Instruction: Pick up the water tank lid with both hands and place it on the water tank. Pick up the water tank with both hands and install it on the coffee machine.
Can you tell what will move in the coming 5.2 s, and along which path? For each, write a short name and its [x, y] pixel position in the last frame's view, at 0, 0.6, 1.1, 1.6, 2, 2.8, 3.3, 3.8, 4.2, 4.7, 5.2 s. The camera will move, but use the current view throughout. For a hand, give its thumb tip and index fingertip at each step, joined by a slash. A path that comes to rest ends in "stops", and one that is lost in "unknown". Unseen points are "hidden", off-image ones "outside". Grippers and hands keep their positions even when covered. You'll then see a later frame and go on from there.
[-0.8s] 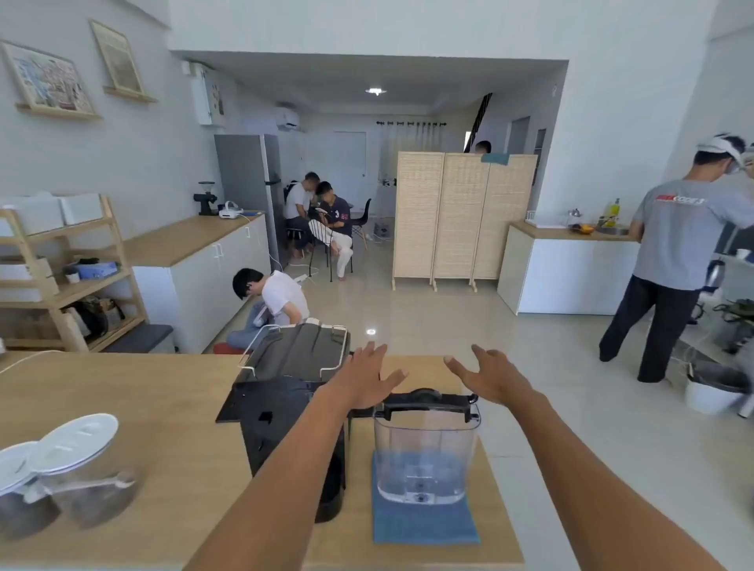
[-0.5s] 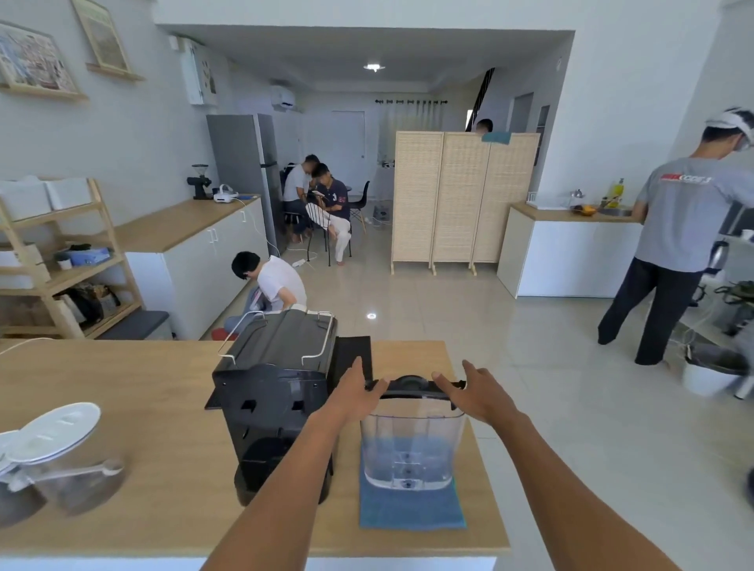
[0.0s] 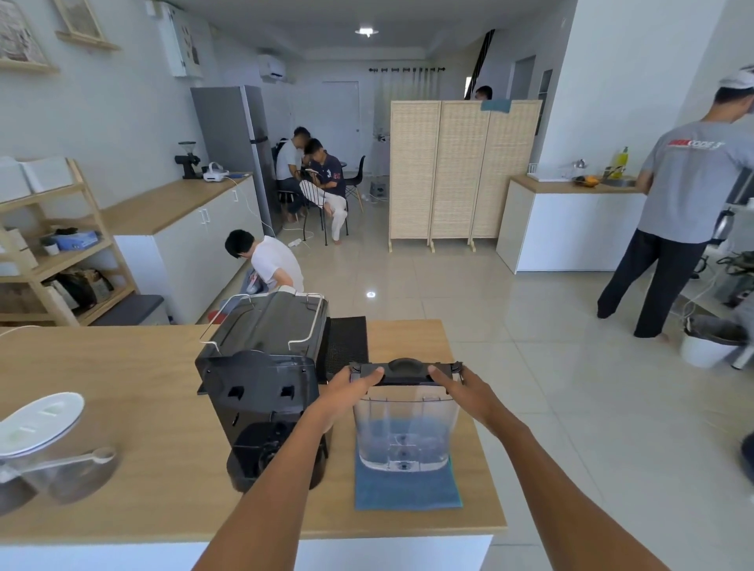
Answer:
clear plastic water tank: [405, 423] [405, 423] [405, 423] [405, 423] [405, 423] [405, 425] [396, 411] [351, 413] [277, 425] [229, 425] [236, 420]
black water tank lid: [405, 372] [406, 369] [406, 368] [405, 378] [406, 380] [406, 379] [398, 358] [348, 349] [276, 357] [226, 362] [234, 364]
left hand: [383, 367]/[364, 365] [387, 359]/[372, 351] [373, 352]/[362, 337] [379, 389]/[349, 356] [389, 398]/[354, 354] [381, 423]/[361, 358] [371, 409]/[347, 338] [324, 407]/[295, 331] [248, 417]/[221, 339] [202, 413]/[179, 341] [212, 404]/[186, 343]
right hand: [431, 366]/[437, 370] [432, 361]/[445, 341] [447, 353]/[451, 339] [439, 385]/[459, 354] [432, 399]/[454, 356] [426, 415]/[454, 358] [419, 400]/[450, 337] [374, 395]/[411, 320] [299, 400]/[344, 325] [244, 401]/[296, 332] [256, 400]/[300, 338]

